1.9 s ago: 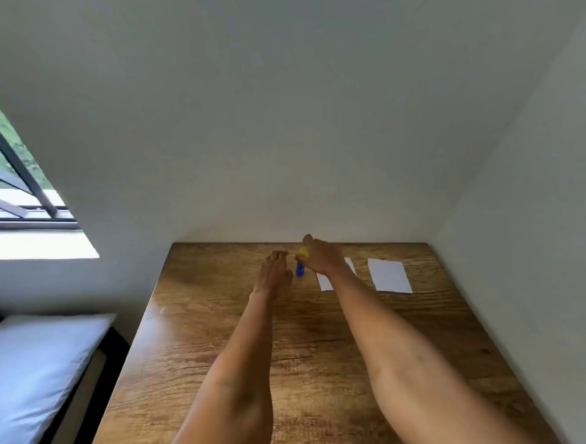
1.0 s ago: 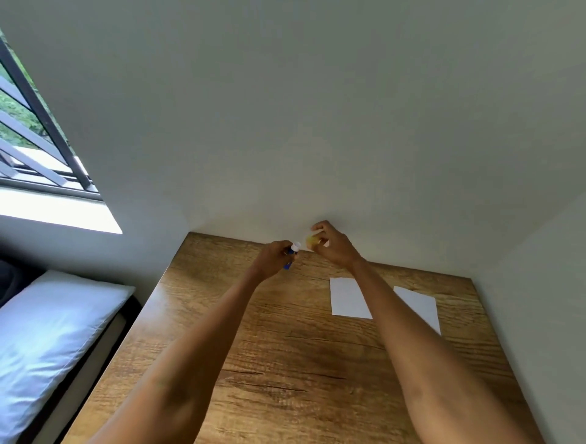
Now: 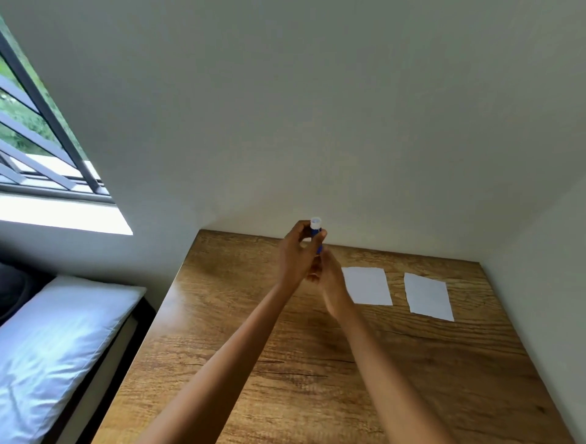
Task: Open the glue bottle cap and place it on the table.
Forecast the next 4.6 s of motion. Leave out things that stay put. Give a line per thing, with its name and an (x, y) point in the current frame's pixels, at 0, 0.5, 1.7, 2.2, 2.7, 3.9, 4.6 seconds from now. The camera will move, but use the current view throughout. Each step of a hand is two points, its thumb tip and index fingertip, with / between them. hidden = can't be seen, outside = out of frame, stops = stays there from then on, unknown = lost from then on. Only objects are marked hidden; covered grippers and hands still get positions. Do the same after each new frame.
blue glue stick: (317, 235) (321, 255) (338, 290) (331, 273) (324, 267) (316, 269) (314, 273)
left hand: (322, 231)/(318, 228) (329, 259)/(326, 252) (335, 302)/(339, 293) (326, 276)/(328, 267) (323, 272)/(322, 265) (317, 270)/(316, 264) (318, 271)/(317, 267)
right hand: (323, 248)/(308, 252) (325, 264)/(296, 263) (343, 296)/(324, 293) (332, 273)/(308, 283) (331, 266)/(305, 270) (326, 275)/(290, 269) (323, 280)/(298, 296)

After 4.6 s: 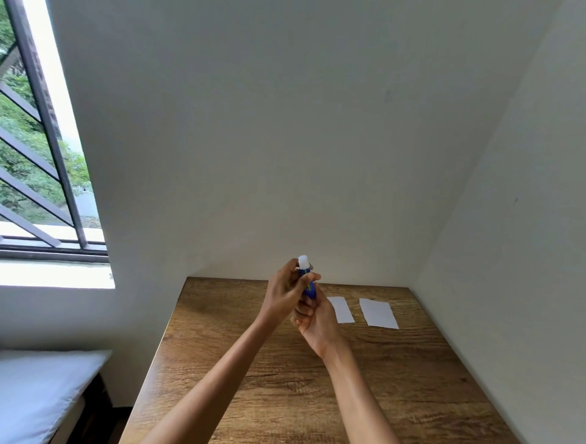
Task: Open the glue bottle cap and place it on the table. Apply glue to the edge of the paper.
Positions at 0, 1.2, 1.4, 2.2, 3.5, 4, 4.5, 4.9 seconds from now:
blue glue stick: (307, 276) (336, 274) (336, 275) (271, 296) stops
white paper sheet: (342, 309) (342, 309) (342, 309) (342, 309) (329, 311) (327, 317) (324, 319) (272, 330)
left hand: (310, 272)/(309, 271) (337, 273)/(338, 270) (339, 277)/(339, 274) (269, 302)/(265, 295) (322, 314)/(308, 302) (318, 321)/(310, 318) (304, 316)/(297, 312) (247, 322)/(242, 316)
right hand: (313, 281)/(298, 292) (343, 280)/(331, 295) (341, 286)/(333, 286) (271, 303)/(269, 304) (327, 321)/(341, 306) (324, 325)/(347, 309) (339, 314)/(336, 312) (290, 326)/(284, 327)

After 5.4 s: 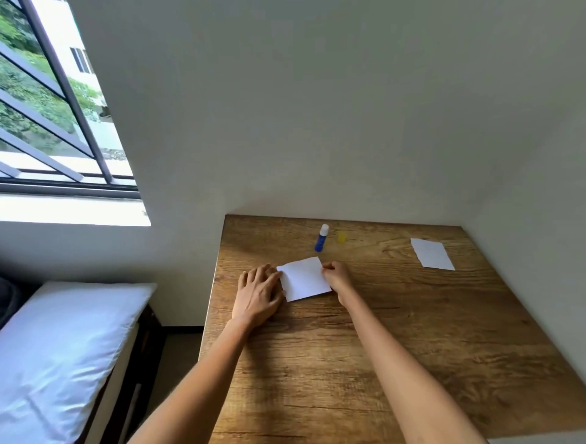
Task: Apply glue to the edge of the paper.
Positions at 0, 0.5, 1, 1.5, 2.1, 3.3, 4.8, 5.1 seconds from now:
blue glue stick: (321, 238) (322, 236) (304, 249) (283, 253) (282, 254) (331, 241) (326, 257) (339, 265)
left hand: (282, 290)/(280, 270) (287, 291)/(278, 266) (288, 292)/(279, 269) (288, 292)/(278, 268) (288, 292)/(278, 270) (309, 279)/(312, 260) (308, 281)/(308, 266) (313, 277)/(305, 265)
right hand: (323, 268)/(320, 266) (313, 241)/(320, 239) (298, 248)/(306, 246) (278, 252)/(282, 252) (276, 254)/(280, 252) (327, 240)/(330, 240) (318, 259)/(323, 256) (333, 264)/(337, 263)

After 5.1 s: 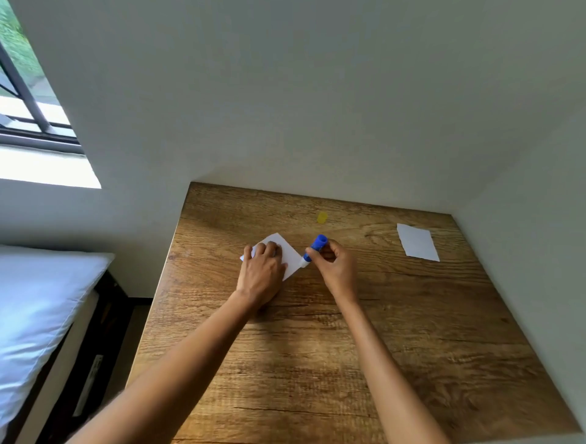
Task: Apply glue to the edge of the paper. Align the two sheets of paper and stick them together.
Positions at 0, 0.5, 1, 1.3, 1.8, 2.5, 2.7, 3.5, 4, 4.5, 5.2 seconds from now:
blue glue stick: (314, 250) (335, 238) (311, 223) (309, 224) (321, 253) (342, 249) (340, 243) (323, 237) (335, 264) (317, 218) (295, 207)
white paper sheet: (277, 256) (285, 259) (295, 261) (295, 261) (296, 258) (296, 264) (297, 259) (302, 265) (303, 262) (296, 270) (296, 270)
left hand: (285, 261)/(278, 246) (285, 267)/(296, 249) (295, 251)/(294, 242) (295, 253)/(294, 242) (296, 260)/(294, 242) (294, 275)/(307, 259) (303, 271)/(303, 249) (309, 268)/(304, 249) (310, 268)/(304, 247) (297, 219)/(304, 214) (284, 196)/(299, 198)
right hand: (307, 248)/(312, 246) (331, 235)/(337, 233) (308, 222)/(312, 219) (305, 223)/(309, 220) (314, 254)/(319, 251) (341, 246)/(345, 245) (338, 240)/(342, 238) (316, 236)/(322, 234) (330, 263)/(336, 261) (312, 218)/(325, 214) (292, 213)/(299, 196)

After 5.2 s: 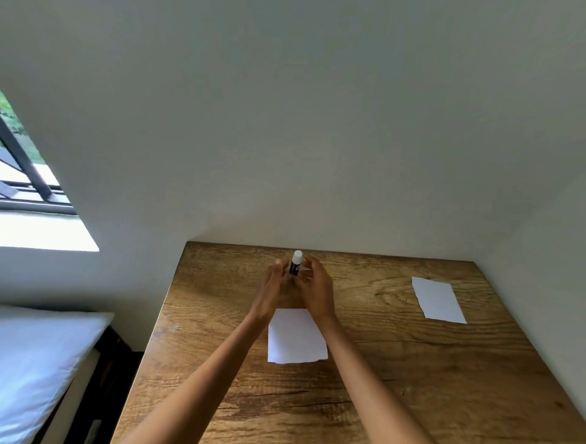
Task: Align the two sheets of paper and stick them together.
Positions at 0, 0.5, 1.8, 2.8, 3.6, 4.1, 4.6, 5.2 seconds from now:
white paper sheet: (438, 300) (438, 300) (406, 327) (300, 328) (299, 322) (294, 331) (319, 319) (294, 309)
left hand: (279, 260)/(297, 260) (391, 305)/(397, 310) (403, 300)/(398, 292) (274, 324)/(270, 323) (269, 340)/(269, 319) (269, 342)/(268, 317) (260, 312)/(258, 307) (267, 302)/(267, 303)
right hand: (290, 274)/(298, 255) (399, 311)/(397, 302) (413, 297)/(409, 293) (327, 325)/(326, 336) (318, 325)/(317, 328) (318, 327)/(317, 331) (339, 297)/(334, 308) (314, 288)/(314, 291)

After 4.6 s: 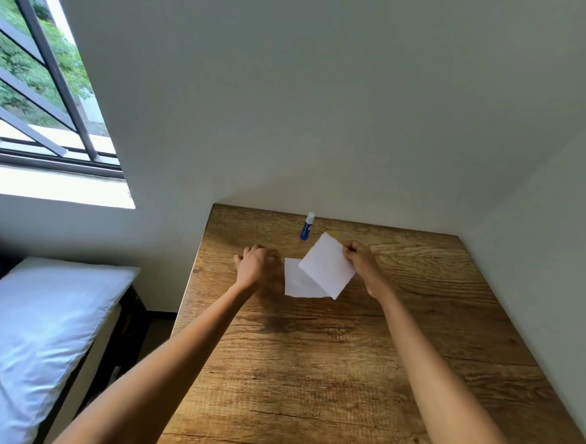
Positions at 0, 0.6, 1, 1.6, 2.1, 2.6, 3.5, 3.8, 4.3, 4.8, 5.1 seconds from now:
white paper sheet: (299, 282) (299, 282) (299, 282) (299, 282) (299, 282) (299, 282) (320, 277) (323, 281) (321, 273) (294, 261) (288, 262)
white paper sheet: (328, 265) (308, 257) (315, 261) (313, 270) (308, 268) (314, 277) (358, 256) (356, 257) (353, 252) (338, 251) (333, 254)
left hand: (279, 259)/(277, 257) (287, 250)/(286, 252) (295, 261)/(293, 265) (293, 268)/(290, 275) (287, 258)/(288, 261) (303, 249)/(305, 252) (324, 282)/(329, 253) (331, 286)/(328, 256) (312, 254)/(311, 254) (280, 271)/(276, 264) (276, 272)/(274, 264)
right hand: (345, 248)/(341, 256) (325, 240)/(325, 244) (329, 259)/(330, 260) (328, 266)/(329, 266) (326, 259)/(332, 255) (315, 254)/(311, 250) (370, 255)/(365, 254) (369, 256)/(366, 257) (365, 260)/(365, 257) (349, 263)/(350, 261) (346, 267)/(349, 264)

